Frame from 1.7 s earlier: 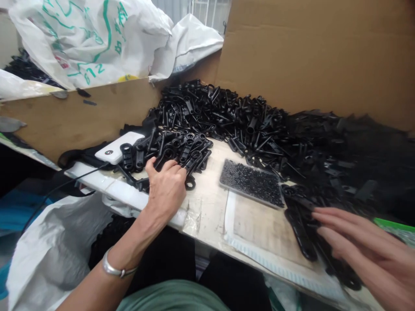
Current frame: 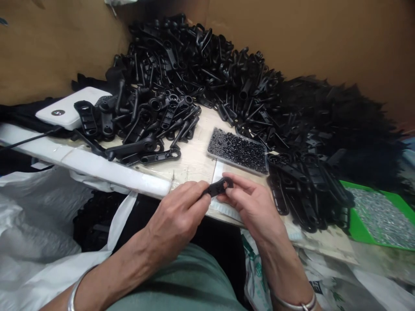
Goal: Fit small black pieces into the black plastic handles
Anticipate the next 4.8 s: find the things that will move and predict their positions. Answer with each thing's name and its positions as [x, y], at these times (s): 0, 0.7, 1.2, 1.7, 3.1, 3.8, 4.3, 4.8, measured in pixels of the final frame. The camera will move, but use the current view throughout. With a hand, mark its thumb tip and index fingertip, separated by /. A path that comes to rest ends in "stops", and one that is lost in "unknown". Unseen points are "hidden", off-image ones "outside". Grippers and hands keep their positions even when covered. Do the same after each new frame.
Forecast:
black plastic handle: [215, 187] [212, 187] [207, 183] [212, 190] stops
left hand: [203, 202]/[212, 205] [197, 198]/[208, 202] [195, 191]/[201, 195] [205, 147]/[204, 156] [245, 150]/[238, 156] [248, 167]/[239, 173] [244, 174]/[238, 179] [242, 175]/[236, 179]
right hand: [225, 186]/[223, 174] [223, 190]/[220, 174] [239, 154]/[236, 149] [240, 152]/[233, 151] [251, 159]/[248, 153] [246, 170]/[248, 163] [237, 174]/[238, 168] [238, 177]/[234, 171]

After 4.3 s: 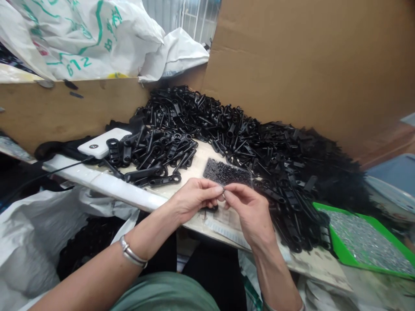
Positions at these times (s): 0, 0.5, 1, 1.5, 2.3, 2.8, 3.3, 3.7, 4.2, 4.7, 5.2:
black plastic handle: [207, 208] [207, 208] [207, 208] [204, 205] [205, 207] [207, 206] [204, 206] [205, 205] [206, 205] [214, 203] [211, 204]
left hand: [228, 191]/[225, 196] [227, 192]/[224, 196] [222, 195]/[222, 202] [200, 209]/[203, 207] [200, 213]/[203, 212] [199, 213]/[202, 216] [197, 215]/[199, 220] [197, 214]/[199, 221] [201, 213]/[204, 214] [209, 212]/[214, 212] [209, 216]/[215, 218]
right hand: [224, 192]/[225, 188] [226, 195]/[223, 190] [222, 197]/[219, 198] [224, 207]/[221, 209] [215, 211]/[213, 214] [214, 209]/[215, 221] [215, 208]/[218, 221] [222, 213]/[214, 218] [219, 204]/[216, 204] [218, 206]/[217, 198] [215, 206]/[215, 202]

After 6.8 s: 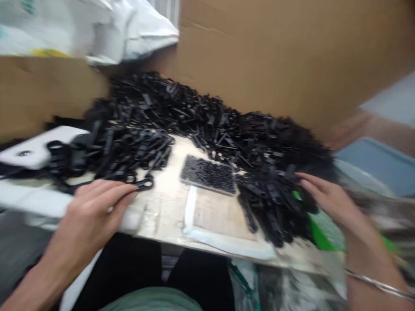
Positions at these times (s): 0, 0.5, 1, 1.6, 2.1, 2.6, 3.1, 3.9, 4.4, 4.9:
black plastic handle: [135, 186] [136, 187] [146, 188] [178, 203] [186, 206] [190, 215] [192, 218] [186, 213] [181, 215] [181, 215]
left hand: [132, 198]/[136, 193] [132, 189]/[129, 193] [141, 194]/[141, 198] [171, 211]/[171, 219] [178, 220]/[180, 228] [181, 227]/[182, 237] [180, 229]/[182, 242] [184, 216]/[183, 223] [175, 173]/[173, 182] [197, 176]/[197, 184]

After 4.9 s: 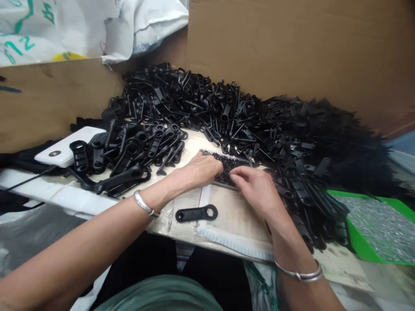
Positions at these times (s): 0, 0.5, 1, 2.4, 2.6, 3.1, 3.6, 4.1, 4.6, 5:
left hand: [212, 173]/[212, 181] [211, 168]/[211, 171] [209, 167]/[213, 170] [213, 180]/[210, 189] [219, 192]/[216, 201] [222, 205]/[219, 218] [222, 206]/[220, 220] [216, 205]/[219, 218] [195, 224]/[204, 216] [195, 224]/[203, 214]
right hand: [234, 174]/[229, 177] [225, 174]/[224, 172] [209, 170]/[210, 171] [223, 183]/[221, 178] [223, 195]/[223, 190] [220, 205]/[221, 199] [220, 208]/[218, 204] [220, 205]/[218, 204] [219, 220]/[216, 222] [213, 221]/[210, 223]

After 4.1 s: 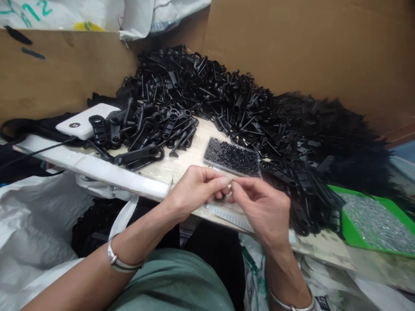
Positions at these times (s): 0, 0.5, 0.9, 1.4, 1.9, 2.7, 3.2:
left hand: [231, 181]/[232, 193] [205, 200]/[214, 194] [205, 200]/[213, 192] [205, 202]/[212, 190] [207, 201]/[214, 194] [205, 199]/[210, 191] [214, 208]/[221, 203]
right hand: [233, 182]/[231, 182] [228, 198]/[225, 199] [223, 199]/[219, 201] [219, 197]/[219, 208] [221, 196]/[222, 207] [232, 193]/[230, 195] [224, 199]/[228, 186]

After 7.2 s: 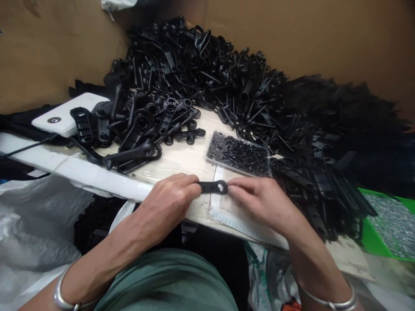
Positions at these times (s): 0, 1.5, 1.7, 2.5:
right hand: [234, 185]/[228, 193] [231, 198]/[236, 208] [242, 186]/[232, 185] [255, 159]/[247, 158]

